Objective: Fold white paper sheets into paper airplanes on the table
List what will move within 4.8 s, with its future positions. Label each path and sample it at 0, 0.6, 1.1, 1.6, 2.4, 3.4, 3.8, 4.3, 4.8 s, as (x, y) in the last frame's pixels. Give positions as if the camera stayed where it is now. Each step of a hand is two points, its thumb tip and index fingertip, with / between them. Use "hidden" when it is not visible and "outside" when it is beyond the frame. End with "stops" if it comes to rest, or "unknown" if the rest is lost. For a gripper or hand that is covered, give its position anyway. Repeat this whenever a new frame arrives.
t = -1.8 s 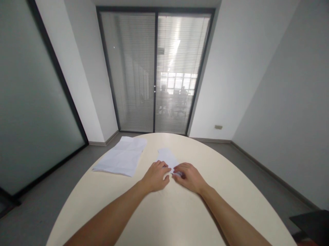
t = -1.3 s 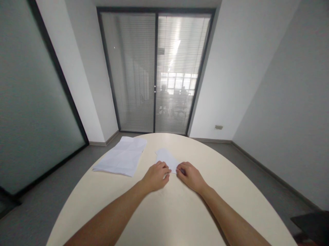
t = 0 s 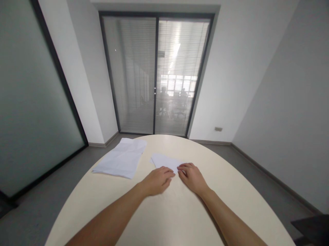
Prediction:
folded white paper sheet: (168, 163) (173, 166) (174, 166) (174, 166) (175, 167) (175, 167) (174, 169) (175, 171) (174, 172)
left hand: (170, 179)/(176, 176) (164, 175)/(168, 167) (164, 173)/(166, 171) (167, 175)/(167, 172) (168, 176)/(168, 174) (165, 171)/(165, 173) (161, 169)/(162, 171) (159, 167)/(161, 170) (158, 167)/(159, 162)
right hand: (180, 170)/(176, 170) (178, 173)/(183, 164) (181, 170)/(185, 163) (179, 172)/(184, 163) (179, 173)/(184, 163) (178, 175)/(181, 165) (179, 171)/(181, 169) (187, 169)/(182, 167) (189, 169)/(185, 162)

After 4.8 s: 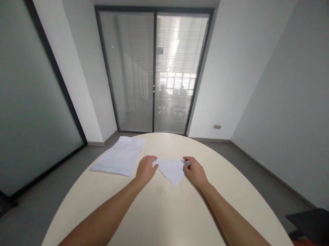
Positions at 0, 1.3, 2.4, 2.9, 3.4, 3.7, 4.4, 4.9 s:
left hand: (156, 165)/(157, 159) (157, 167)/(159, 164) (158, 167)/(161, 166) (158, 168)/(163, 168) (163, 171)/(163, 171) (163, 171)/(164, 170) (167, 172)/(163, 165) (167, 176)/(163, 165)
right hand: (187, 166)/(183, 159) (186, 168)/(178, 168) (187, 167)/(181, 162) (179, 166)/(178, 166) (183, 165)/(181, 166) (184, 164)/(183, 163) (178, 168)/(177, 165) (176, 171)/(174, 166)

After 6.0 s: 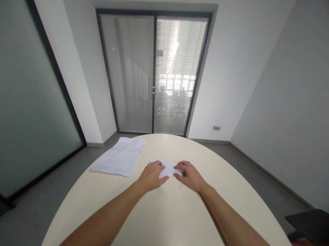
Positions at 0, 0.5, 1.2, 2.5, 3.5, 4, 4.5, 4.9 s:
folded white paper sheet: (169, 169) (169, 169) (169, 168) (169, 166) (170, 167) (169, 166) (168, 164) (167, 162)
left hand: (168, 177)/(166, 169) (168, 179)/(166, 169) (167, 175)/(166, 167) (158, 165)/(160, 161) (164, 173)/(168, 167) (164, 172)/(167, 167) (162, 169)/(164, 164) (157, 166)/(154, 157)
right hand: (175, 174)/(174, 168) (174, 174)/(174, 168) (173, 174)/(173, 168) (180, 166)/(180, 162) (181, 166)/(180, 160) (181, 168)/(180, 159) (178, 169)/(177, 165) (180, 167)/(179, 164)

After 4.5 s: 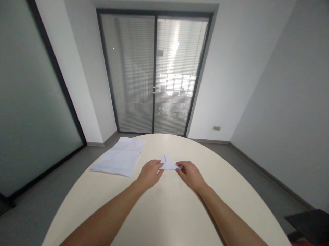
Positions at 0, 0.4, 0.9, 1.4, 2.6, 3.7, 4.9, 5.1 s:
left hand: (162, 169)/(164, 164) (157, 166)/(154, 157) (156, 166)/(155, 157) (157, 165)/(157, 159) (153, 164)/(157, 162) (154, 162)/(158, 162) (162, 165)/(162, 166) (164, 167)/(165, 166)
right hand: (178, 169)/(177, 165) (180, 167)/(179, 164) (180, 168)/(179, 165) (180, 167)/(179, 165) (181, 164)/(179, 164) (183, 162)/(181, 162) (181, 164)/(178, 159) (179, 165)/(176, 160)

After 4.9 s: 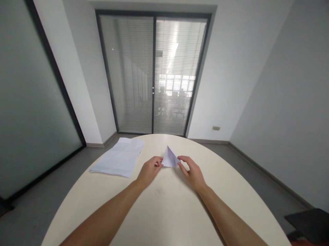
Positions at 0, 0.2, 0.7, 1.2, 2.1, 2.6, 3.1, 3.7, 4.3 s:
folded white paper sheet: (169, 159) (170, 159) (172, 163) (170, 166) (169, 171) stops
left hand: (161, 165)/(161, 166) (163, 168)/(164, 166) (163, 169)/(165, 167) (164, 171)/(169, 169) (168, 178)/(170, 172) (169, 178)/(171, 171) (165, 169)/(169, 168) (162, 166)/(165, 168) (160, 167)/(164, 165)
right hand: (180, 164)/(178, 159) (179, 165)/(176, 160) (175, 171)/(172, 166) (173, 175)/(169, 170) (174, 173)/(170, 172) (172, 175)/(169, 173) (173, 172)/(169, 174) (177, 168)/(173, 166) (179, 167)/(176, 163)

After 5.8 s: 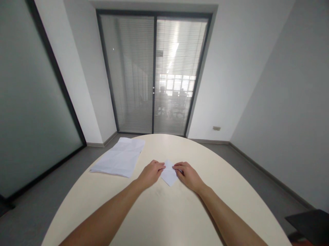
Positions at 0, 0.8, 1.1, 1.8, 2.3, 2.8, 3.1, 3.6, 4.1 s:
folded white paper sheet: (169, 173) (170, 173) (170, 173) (169, 173) (168, 170) (169, 167) (170, 161) (170, 169) (169, 172)
left hand: (163, 169)/(167, 168) (163, 171)/(168, 168) (163, 170)/(167, 167) (161, 171)/(166, 170) (160, 167)/(165, 158) (160, 162)/(162, 163) (160, 162)/(162, 162) (161, 173)/(165, 172) (165, 173)/(167, 173)
right hand: (176, 170)/(171, 169) (177, 169)/(174, 166) (178, 168)/(175, 166) (177, 170)/(174, 167) (178, 166)/(176, 164) (180, 163)/(179, 161) (182, 162)/(179, 160) (180, 170)/(173, 168) (176, 170)/(173, 171)

